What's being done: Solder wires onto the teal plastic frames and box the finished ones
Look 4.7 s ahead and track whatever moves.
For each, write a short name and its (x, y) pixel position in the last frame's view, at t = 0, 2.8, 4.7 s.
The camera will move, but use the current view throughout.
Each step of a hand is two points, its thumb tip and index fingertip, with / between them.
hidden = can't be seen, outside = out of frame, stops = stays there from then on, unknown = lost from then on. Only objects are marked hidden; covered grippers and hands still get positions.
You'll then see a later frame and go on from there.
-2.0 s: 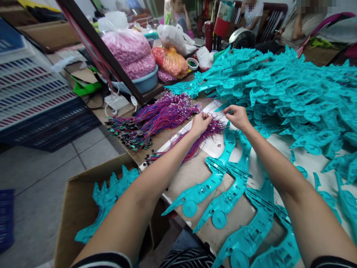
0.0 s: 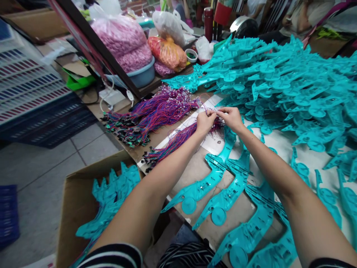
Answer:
thin red and blue wire: (213, 112) (207, 112) (274, 223)
left hand: (215, 114)/(216, 116) (202, 108)/(201, 109) outside/(185, 260)
right hand: (217, 112)/(215, 112) (217, 104)/(221, 103) (341, 202)/(318, 186)

